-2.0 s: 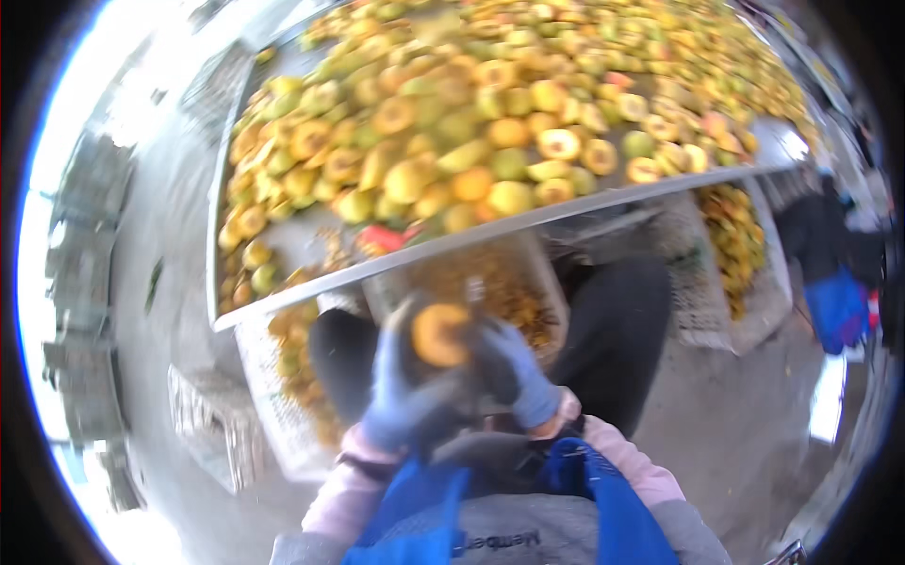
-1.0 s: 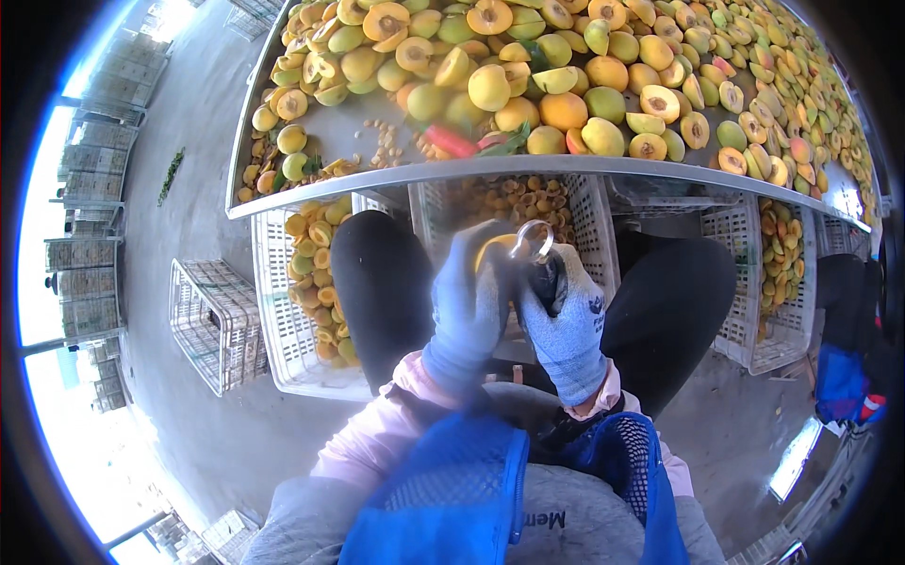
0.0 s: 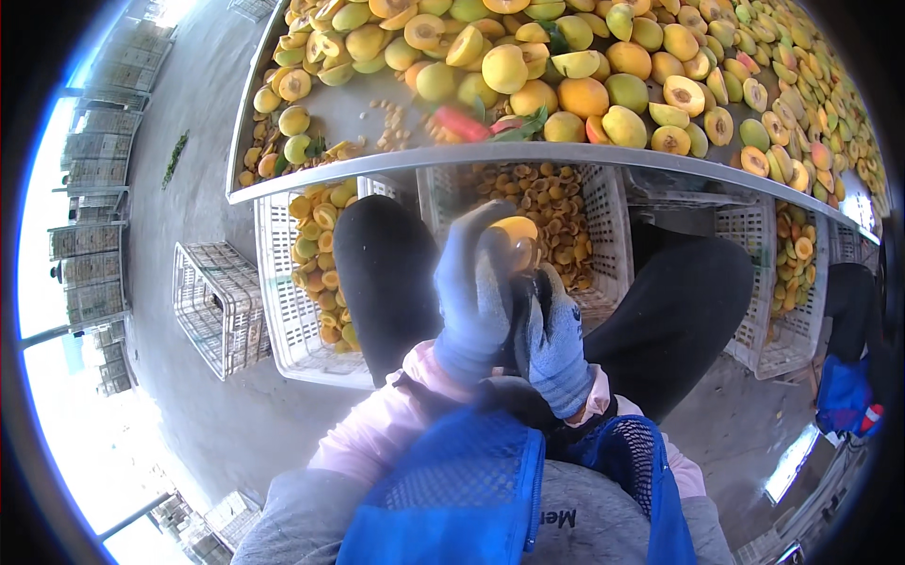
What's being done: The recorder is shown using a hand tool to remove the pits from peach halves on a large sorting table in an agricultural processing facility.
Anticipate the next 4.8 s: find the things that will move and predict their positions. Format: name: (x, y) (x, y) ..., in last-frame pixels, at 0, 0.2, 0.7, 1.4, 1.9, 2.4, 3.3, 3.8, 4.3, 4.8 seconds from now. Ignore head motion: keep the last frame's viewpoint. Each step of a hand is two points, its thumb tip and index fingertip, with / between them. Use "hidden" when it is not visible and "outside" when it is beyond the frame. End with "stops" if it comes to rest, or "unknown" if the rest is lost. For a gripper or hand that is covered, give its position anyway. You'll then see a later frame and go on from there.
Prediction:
metal loop pitting tool: (523, 264) (531, 273) (522, 292) (512, 260) (548, 233) (491, 258) (510, 266) (514, 281) (554, 225) (535, 253)
yellow-green peach half: (436, 81) (436, 81) (436, 81) (436, 81) (425, 128) (471, 227) (507, 244) (517, 247) (498, 245) (511, 232)
left hand: (502, 239)/(498, 203) (514, 237)/(519, 212) (519, 242)/(538, 235) (397, 134)/(371, 121) (439, 138)/(434, 108) (467, 222)/(467, 193) (495, 229)/(498, 219) (511, 226)/(517, 228) (516, 241)/(515, 229) (495, 227)/(503, 214)
right hand: (515, 297)/(521, 277) (517, 301)/(521, 276) (535, 277)/(519, 327) (526, 263)/(506, 292) (548, 246)/(517, 282) (488, 282)/(483, 265) (501, 295)/(498, 275) (515, 297)/(505, 276) (525, 274)/(530, 239) (513, 281)/(525, 264)

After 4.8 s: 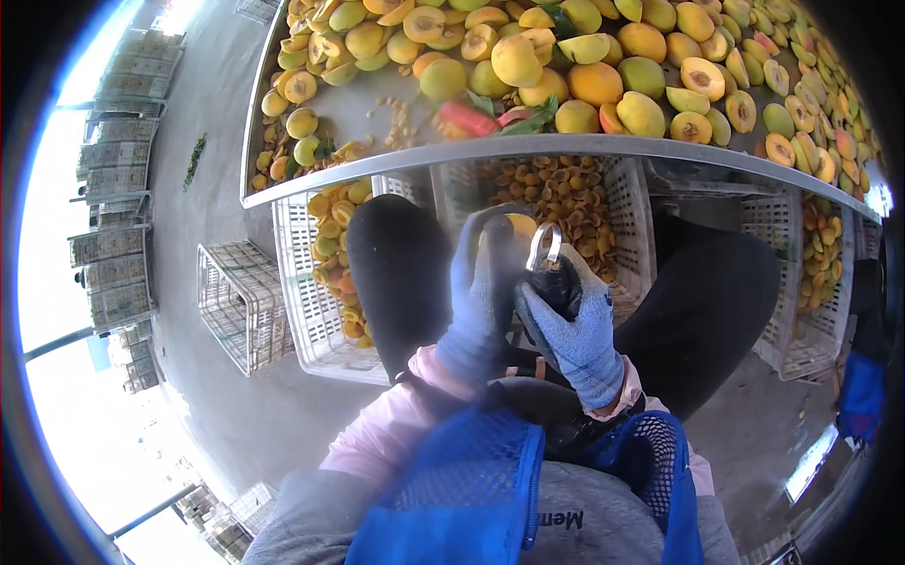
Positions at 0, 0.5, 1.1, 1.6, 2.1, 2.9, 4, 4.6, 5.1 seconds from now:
metal loop pitting tool: (544, 254) (531, 264) (535, 282) (540, 274) (523, 300) (548, 261) (525, 188) (502, 243) (525, 272)
yellow-green peach half: (519, 233) (523, 243) (522, 246) (528, 249) (523, 256) (473, 270) hidden hidden hidden
yellow-green peach half: (443, 79) (443, 79) (443, 79) (443, 79) (443, 79) (443, 79) (488, 170) (482, 216) (514, 248)
left hand: (502, 228)/(511, 214) (497, 230)/(512, 212) (527, 229)/(534, 224) (538, 250)/(547, 228) (539, 253)/(547, 240) (481, 255)/(488, 242) (493, 179)/(483, 140) (470, 204)/(487, 192) (518, 236)/(533, 236)
right hand: (522, 285)/(535, 266) (522, 302)/(530, 277) (520, 308)/(518, 281) (537, 288)/(517, 327) (536, 287)/(514, 327) (559, 265)/(547, 298) (539, 237)/(518, 247) (496, 268)/(501, 246) (541, 273)/(521, 313)

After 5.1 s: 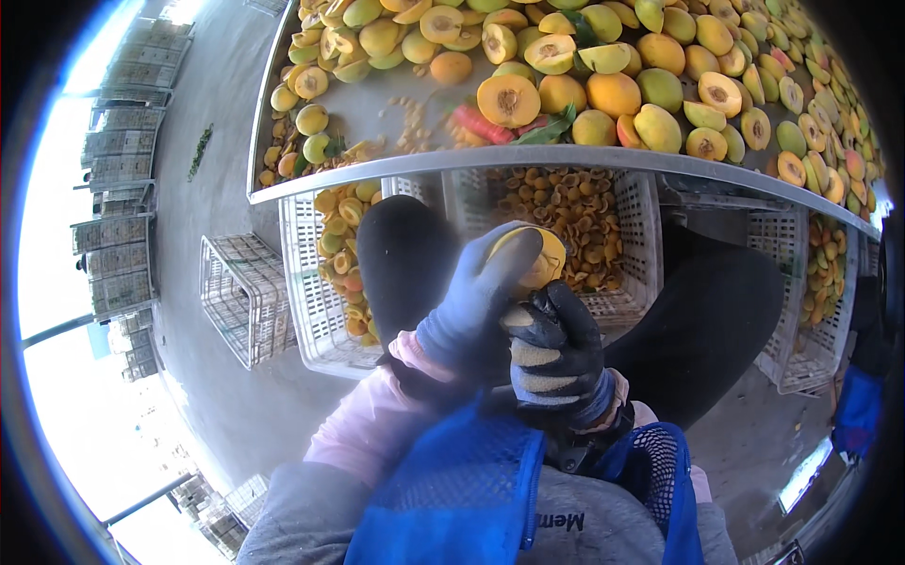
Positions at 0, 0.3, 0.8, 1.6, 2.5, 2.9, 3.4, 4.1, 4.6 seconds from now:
metal loop pitting tool: (540, 282) (572, 270) (538, 254) (545, 240) (542, 277) (545, 290) (571, 246) (576, 231) (556, 237)
yellow-green peach half: (530, 257) (500, 256) hidden hidden hidden hidden hidden hidden hidden
large yellow peach half: (508, 100) (508, 100) (508, 100) (539, 211) (538, 243) (550, 258) (351, 239) hidden hidden
small orange peach half: (450, 66) (450, 66) (450, 66) (450, 66) (450, 66) (450, 66) (450, 66) (460, 84) (554, 207)
left hand: (535, 245)/(549, 245) (507, 257)/(491, 227) (470, 140)/(429, 102) (531, 207)/(526, 185) (521, 230)/(525, 216) (554, 238)/(564, 230) (369, 233)/(349, 212) (466, 99)/(438, 66) (537, 210)/(559, 169)
right hand: (555, 284)/(535, 324) (581, 273)/(574, 326) (546, 260)/(525, 283) (536, 273)/(543, 263) (538, 303)/(536, 278) (555, 292)/(527, 335) (582, 254)/(563, 285) (578, 239)/(551, 270) (552, 269)/(546, 258)

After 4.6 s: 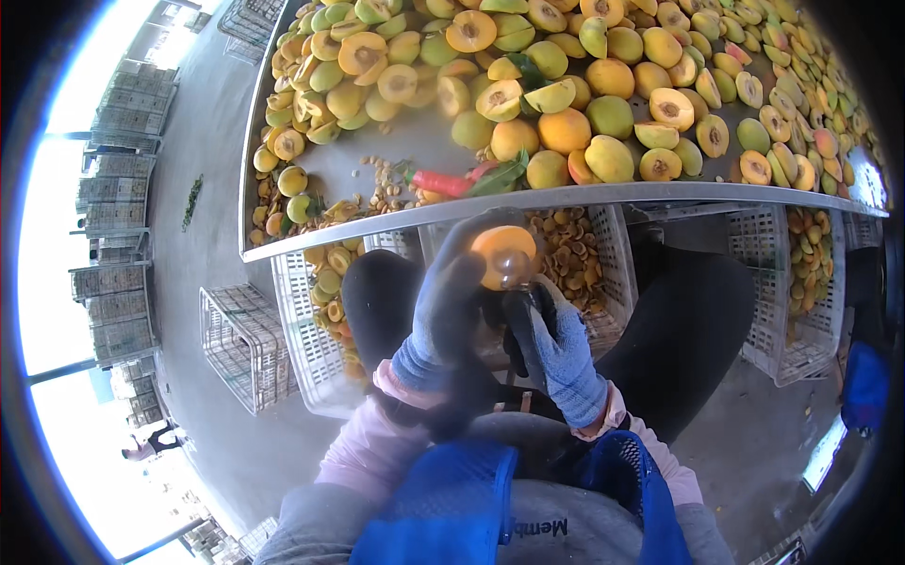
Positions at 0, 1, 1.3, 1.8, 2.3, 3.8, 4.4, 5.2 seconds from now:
metal loop pitting tool: (518, 278) hidden hidden hidden (549, 328) (521, 279) (528, 264) (503, 310)
small orange peach half: (503, 257) (508, 287) (505, 278) (480, 302) (503, 306) hidden hidden hidden
soft orange peach half: hidden hidden hidden hidden hidden hidden (469, 262) (485, 293)
left hand: (485, 265)/(509, 219) (487, 268)/(503, 261) (488, 273)/(505, 267) (459, 286)/(483, 285) (487, 281)/(509, 281) (423, 115)/(391, 84) (466, 258)/(455, 221) (474, 293)/(465, 260)
right hand: (516, 309)/(511, 299) (495, 331)/(496, 366) (503, 308)/(503, 360) (497, 339)/(495, 374) (561, 324)/(560, 371) (528, 289)/(515, 321) (519, 293)/(511, 296) (495, 339)/(489, 328)

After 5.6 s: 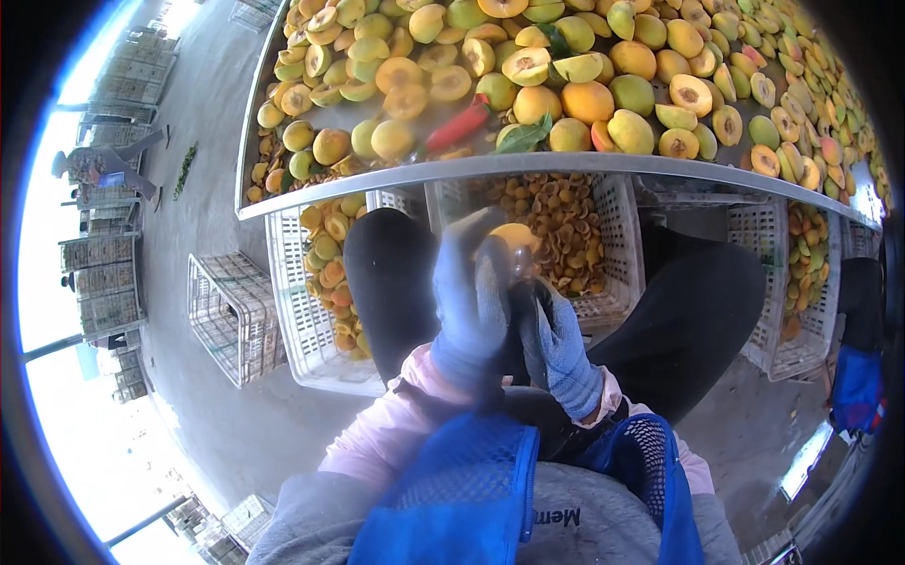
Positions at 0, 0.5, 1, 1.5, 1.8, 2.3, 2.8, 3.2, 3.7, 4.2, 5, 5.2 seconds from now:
metal loop pitting tool: (523, 268) (530, 270) (528, 279) (532, 297) (522, 267) (501, 283) (518, 253) (499, 292) (499, 305) (496, 313) (476, 294) (527, 240)
soft orange peach half: (512, 246) (529, 242) (531, 250) (535, 263) (485, 260) (479, 266) (487, 282) (463, 278) (462, 278) (468, 294) (440, 299) (447, 304)
left hand: (497, 248)/(491, 218) (505, 241)/(511, 210) (522, 238)/(535, 229) (532, 257)/(544, 242) (458, 225)/(485, 231) (462, 231)/(470, 225) (475, 262)/(480, 253) (447, 249)/(458, 243) (446, 253)/(458, 239) (472, 289)/(466, 264) (437, 280)/(443, 261) (435, 273)/(451, 249)
right hand: (510, 309)/(511, 283) (523, 302)/(515, 278) (539, 285)/(508, 328) (549, 289)/(544, 329) (545, 278)/(517, 311) (521, 307)/(518, 275) (553, 262)/(549, 229) (529, 310)/(523, 272) (528, 314)/(518, 278) (530, 318)/(517, 282) (508, 307)/(498, 272) (538, 265)/(542, 239)

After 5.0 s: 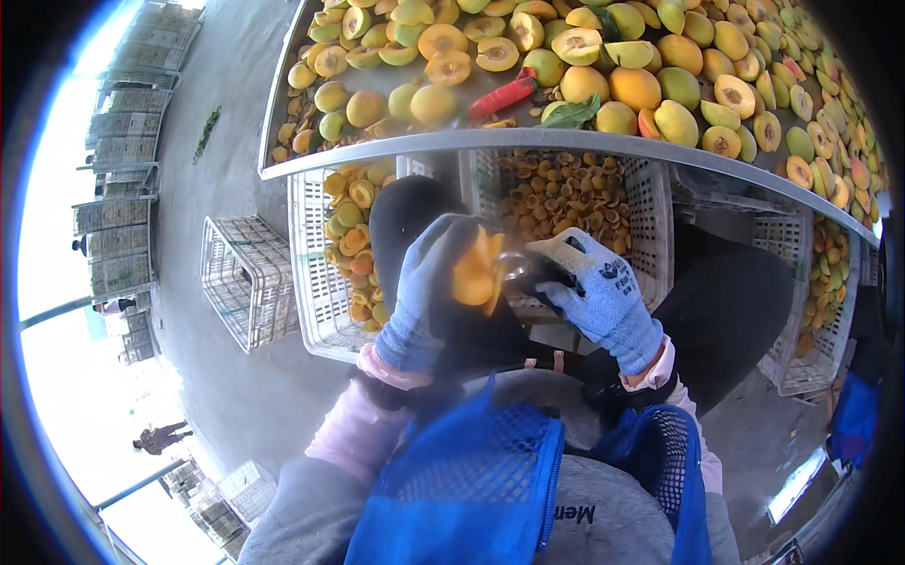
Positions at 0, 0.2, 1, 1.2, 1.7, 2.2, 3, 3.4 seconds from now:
metal loop pitting tool: (515, 267) (569, 218) (575, 231) (556, 247) (574, 197) (584, 211) (532, 214) (544, 229)
yellow peach half: (434, 105) (434, 105) (434, 105) (434, 105) (451, 112) (299, 106) hidden hidden
red-blushed peach half: (366, 109) (366, 109) (366, 109) (366, 109) (366, 109) (366, 109) (516, 186) (539, 210)
left hand: (478, 248)/(484, 229) (476, 240)/(493, 218) (340, 224)/(328, 214) (438, 114)/(414, 88) (443, 102)/(422, 82) (316, 103)/(296, 85) (490, 196)/(512, 142) (533, 202)/(531, 183)
right hand: (546, 284)/(539, 247) (578, 245)/(583, 220) (586, 252)/(567, 260) (567, 260)/(553, 277) (573, 225)/(557, 232) (590, 226)/(574, 241) (541, 247)/(533, 236) (543, 261)/(557, 246)

